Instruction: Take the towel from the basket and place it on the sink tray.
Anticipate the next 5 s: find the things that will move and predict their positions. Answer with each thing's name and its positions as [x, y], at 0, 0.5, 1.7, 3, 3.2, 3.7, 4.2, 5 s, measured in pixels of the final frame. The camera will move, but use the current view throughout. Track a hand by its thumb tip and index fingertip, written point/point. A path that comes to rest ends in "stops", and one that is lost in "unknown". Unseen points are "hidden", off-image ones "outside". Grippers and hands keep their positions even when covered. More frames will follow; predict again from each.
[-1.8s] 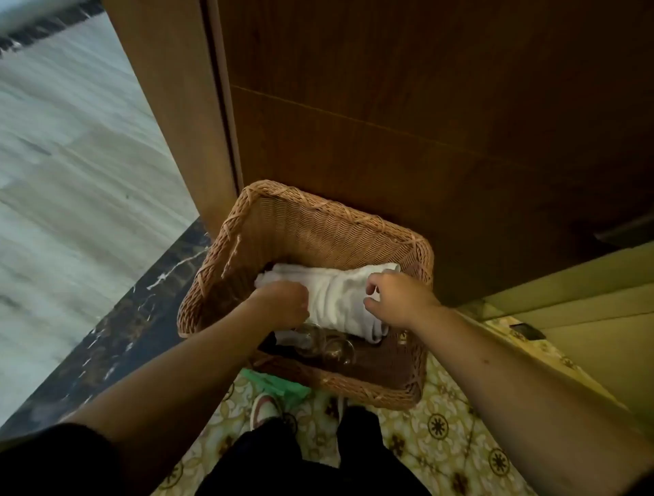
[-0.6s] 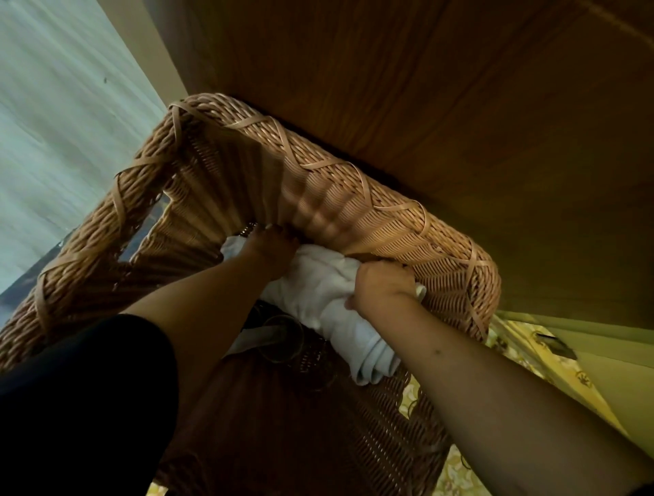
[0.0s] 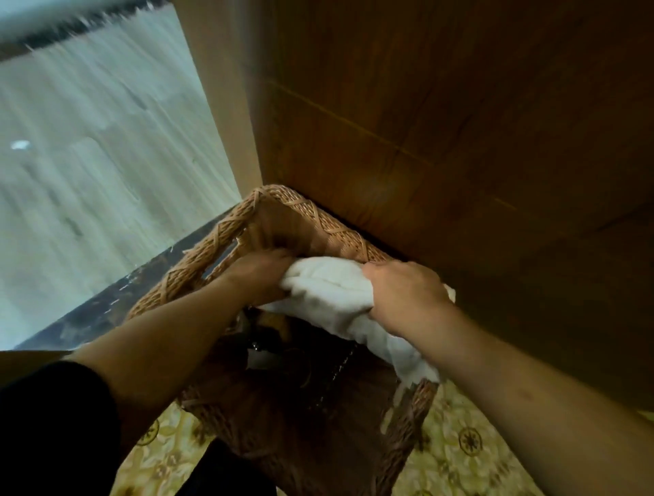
white folded towel: [342, 304] [367, 291] hidden hidden hidden hidden hidden hidden
left hand: [293, 285]/[295, 262] [248, 276]/[235, 247] unknown
right hand: [374, 297]/[364, 268] [418, 258]/[440, 219] unknown

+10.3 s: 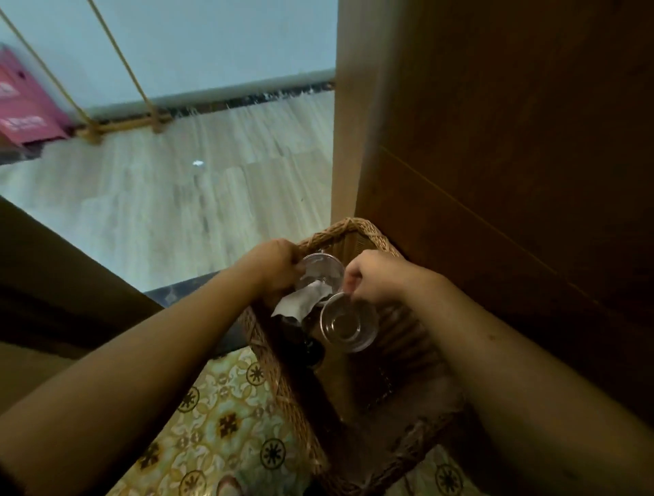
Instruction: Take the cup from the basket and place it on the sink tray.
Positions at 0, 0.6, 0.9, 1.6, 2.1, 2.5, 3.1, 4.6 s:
clear plastic cup with white packet: [319, 278] outside outside hidden hidden hidden outside hidden
empty clear plastic cup: [348, 322] outside outside hidden hidden hidden outside outside
left hand: [305, 266]/[300, 270] outside outside unknown
right hand: [352, 299]/[343, 297] outside outside outside outside outside outside outside

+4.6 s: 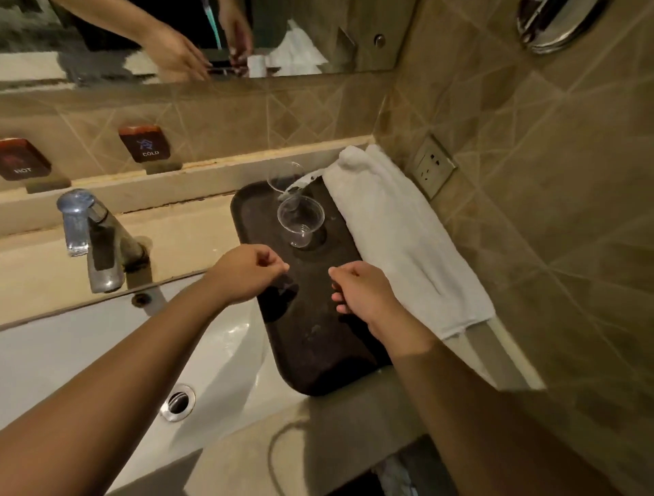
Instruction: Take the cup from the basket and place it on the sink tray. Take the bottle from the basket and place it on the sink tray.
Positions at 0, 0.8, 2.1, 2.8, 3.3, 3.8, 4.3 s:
left hand: [287, 263]/[281, 274] outside unknown
right hand: [333, 267]/[331, 275] outside unknown

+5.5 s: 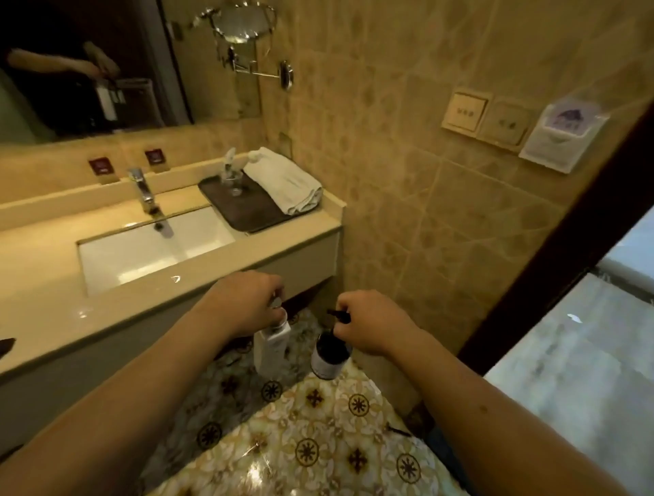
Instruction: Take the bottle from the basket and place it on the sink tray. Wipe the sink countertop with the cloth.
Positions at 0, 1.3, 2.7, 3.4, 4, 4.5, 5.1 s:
white pump bottle: [271, 345] [253, 202] [245, 186] [243, 187] [243, 187] [243, 187] hidden
dark pump bottle with white label: [330, 353] [281, 210] [253, 196] [251, 204] [251, 204] [251, 204] hidden
dark navy cloth: [6, 347] [6, 347] [6, 347] [6, 347] [6, 347] [6, 347] outside
left hand: [287, 313]/[281, 301] [250, 162]/[249, 157] [245, 149]/[239, 148] [224, 176]/[217, 178] [135, 253]/[128, 258] outside outside
right hand: [335, 324]/[343, 322] [277, 187]/[277, 180] [248, 178]/[247, 172] [238, 171]/[240, 167] [180, 229]/[185, 228] [67, 312]/[79, 308] outside

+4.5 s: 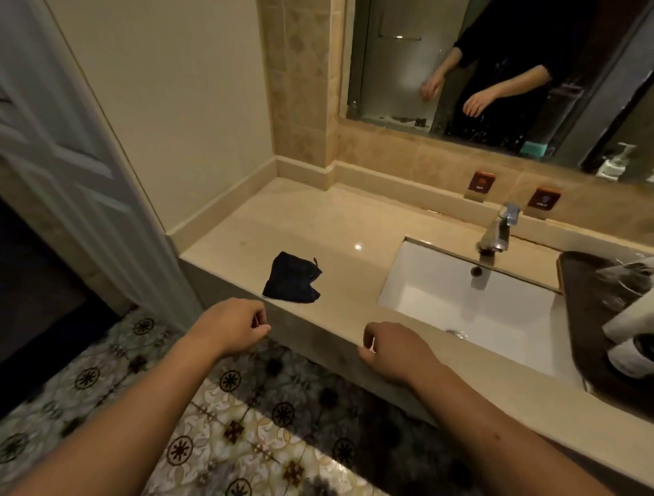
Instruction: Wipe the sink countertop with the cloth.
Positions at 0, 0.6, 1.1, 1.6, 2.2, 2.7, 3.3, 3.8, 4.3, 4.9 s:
dark navy cloth: [292, 278] [290, 274] [296, 287] [325, 299] [349, 260] [301, 257] [362, 269] [318, 228] [334, 272] [345, 243]
left hand: [269, 327]/[261, 330] [240, 278]/[240, 269] [264, 274]/[263, 238] [266, 252]/[276, 216] [257, 257]/[270, 216] unknown
right hand: [358, 346]/[367, 347] [280, 279]/[289, 268] [271, 274]/[288, 260] [299, 279]/[323, 272] [325, 242]/[347, 237] [276, 243]/[294, 232] [339, 254]/[359, 249] [294, 214]/[310, 207] [312, 257]/[327, 248] [323, 229]/[338, 222]

